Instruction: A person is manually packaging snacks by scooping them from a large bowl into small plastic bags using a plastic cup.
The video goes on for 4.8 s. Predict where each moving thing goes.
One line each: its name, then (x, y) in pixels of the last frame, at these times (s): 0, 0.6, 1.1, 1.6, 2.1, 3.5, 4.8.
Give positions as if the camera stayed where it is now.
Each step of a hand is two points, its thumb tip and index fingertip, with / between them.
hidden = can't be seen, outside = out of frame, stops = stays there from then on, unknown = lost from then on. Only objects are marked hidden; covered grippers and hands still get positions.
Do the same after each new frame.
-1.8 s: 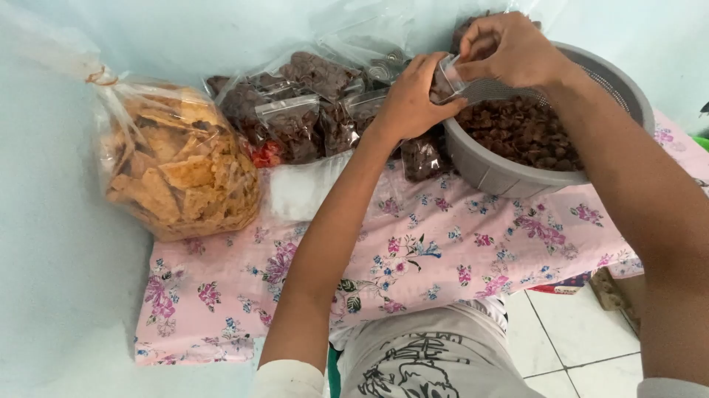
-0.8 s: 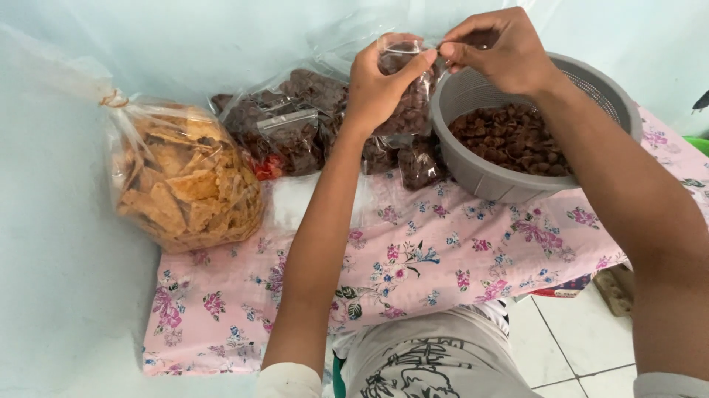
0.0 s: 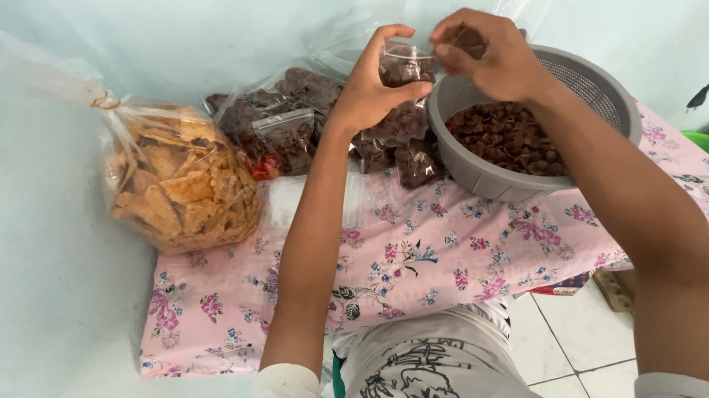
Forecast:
small zip bag filled with brown snacks: (403, 91) (398, 119) (400, 119) (401, 122) stops
left hand: (431, 87)/(413, 36) (426, 119)/(427, 67) (433, 124)/(425, 71) (434, 132)/(427, 67) (430, 127)/(426, 66) (432, 118)/(431, 92) (429, 114)/(432, 93)
right hand: (438, 48)/(435, 40) (438, 108)/(429, 97) (433, 104)/(422, 88) (433, 107)/(415, 102) (432, 99)/(424, 100) (429, 91)/(423, 83) (430, 79)/(428, 72)

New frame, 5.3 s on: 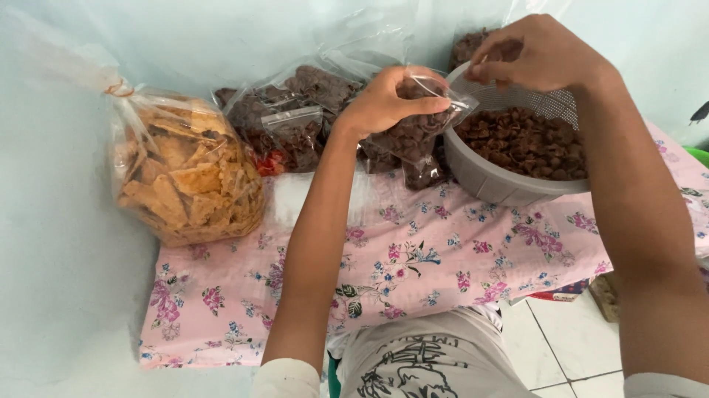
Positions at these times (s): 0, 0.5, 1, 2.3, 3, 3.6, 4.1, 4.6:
small zip bag filled with brown snacks: (418, 119) (412, 118) (413, 117) (415, 120) (419, 117) (420, 106) (425, 106) (433, 107)
left hand: (446, 104)/(450, 91) (443, 100)/(443, 81) (448, 100)/(447, 78) (450, 86)/(446, 82) (450, 85)/(448, 57) (441, 64)/(420, 48) (444, 53)/(444, 48) (451, 58)/(448, 65)
right hand: (469, 72)/(471, 72) (439, 78)/(430, 84) (441, 83)/(432, 79) (447, 95)/(456, 78) (448, 96)/(454, 84) (448, 81)/(465, 60) (447, 78)/(475, 51) (443, 63)/(479, 50)

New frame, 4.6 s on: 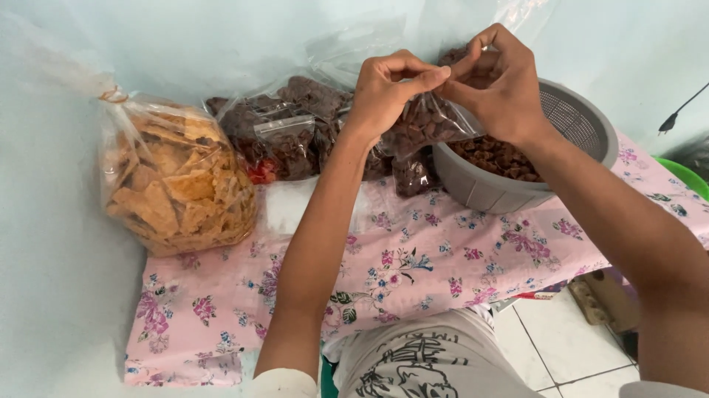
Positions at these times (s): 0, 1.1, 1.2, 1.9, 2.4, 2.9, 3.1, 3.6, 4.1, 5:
small zip bag filled with brown snacks: (427, 119) (419, 126) (409, 117) (308, 82) (279, 55) (244, 92) (247, 103) (260, 97) stops
small zip bag filled with brown snacks: (288, 147) (288, 147) (288, 147) (288, 147) (288, 147) (288, 147) (288, 147) (297, 172) (291, 168) (266, 148)
left hand: (443, 74)/(441, 80) (447, 79)/(442, 83) (419, 56)/(419, 60) (250, 42)/(236, 31) (212, 25)/(207, 23) (63, 16)/(33, 4) (47, 15)/(16, 4) (54, 31)/(33, 13) (77, 25)/(54, 6) (98, 26)/(96, 18)
right hand: (436, 79)/(470, 67) (438, 165)/(454, 141) (431, 178)/(432, 155) (341, 175)/(343, 93) (303, 81)/(298, 47) (238, 90)/(221, 71) (234, 132)/(233, 105) (296, 208)/(286, 193) (297, 166)/(299, 168) (287, 145)/(270, 132)

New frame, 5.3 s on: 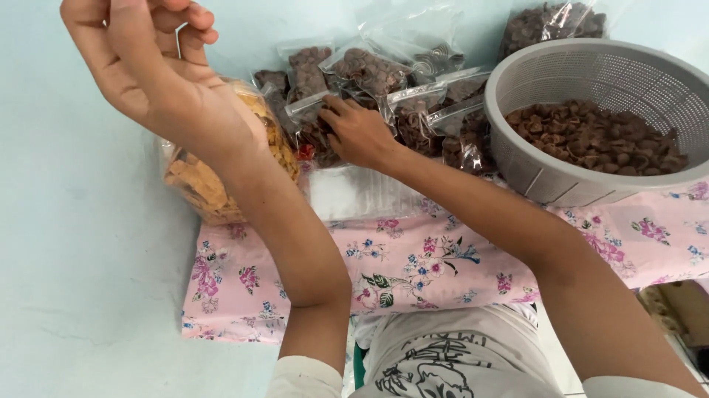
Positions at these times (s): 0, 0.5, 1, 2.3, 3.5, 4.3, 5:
small clear zip bag: hidden hidden (375, 169) (549, 82) (559, 87) (540, 99) (541, 102)
left hand: outside/(140, 0) outside outside (571, 150)/(584, 12) (586, 128)/(575, 46) (562, 128)/(574, 61) (565, 131)/(573, 63)
right hand: (332, 131)/(317, 107) (375, 222)/(360, 198) (389, 185)/(382, 195) (576, 76)/(555, 41) (568, 101)/(551, 74) (573, 127)/(592, 137) (557, 134)/(554, 126)

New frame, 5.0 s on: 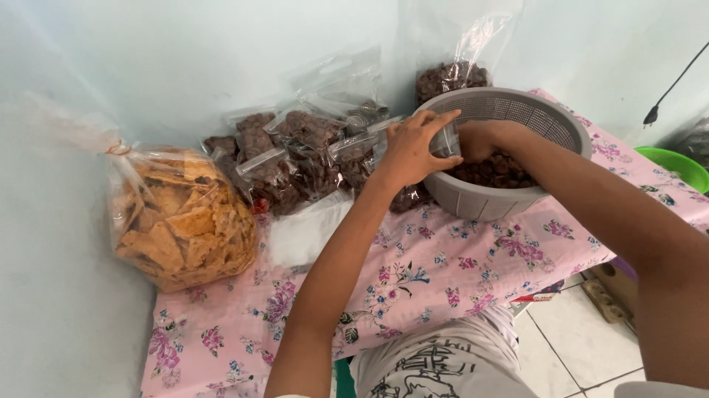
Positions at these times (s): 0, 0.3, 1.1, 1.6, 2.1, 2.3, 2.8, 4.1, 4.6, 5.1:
left hand: (463, 159)/(456, 109) (464, 157)/(451, 102) (470, 163)/(448, 109) (468, 161)/(440, 103) (467, 159)/(439, 107) (473, 159)/(447, 102) (469, 151)/(440, 99) (454, 148)/(440, 110) stops
right hand: (465, 161)/(463, 156) (459, 159)/(464, 159) (473, 166)/(462, 160) (443, 147)/(451, 143) (449, 122)/(449, 120) (446, 125)/(432, 122) (434, 135)/(432, 117) (448, 170)/(466, 158) (448, 161)/(452, 152) (455, 161)/(452, 152)

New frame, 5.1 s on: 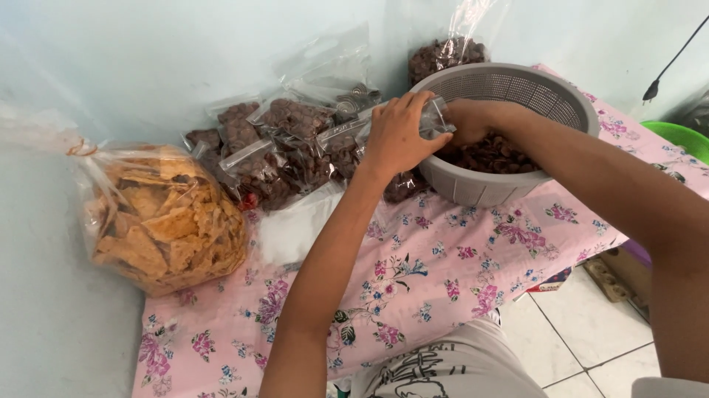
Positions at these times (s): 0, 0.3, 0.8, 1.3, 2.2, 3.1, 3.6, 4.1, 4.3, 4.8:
left hand: (448, 134)/(431, 95) (448, 135)/(431, 95) (452, 135)/(431, 93) (452, 132)/(423, 89) (453, 134)/(423, 89) (453, 131)/(424, 84) stops
right hand: (450, 145)/(446, 136) (448, 144)/(457, 132) (449, 115)/(443, 116) (440, 96)/(441, 88) (441, 99)/(435, 97) (449, 149)/(446, 137) (451, 147)/(449, 142) (443, 133)/(452, 128) (449, 131)/(449, 124) (448, 118)/(448, 112)

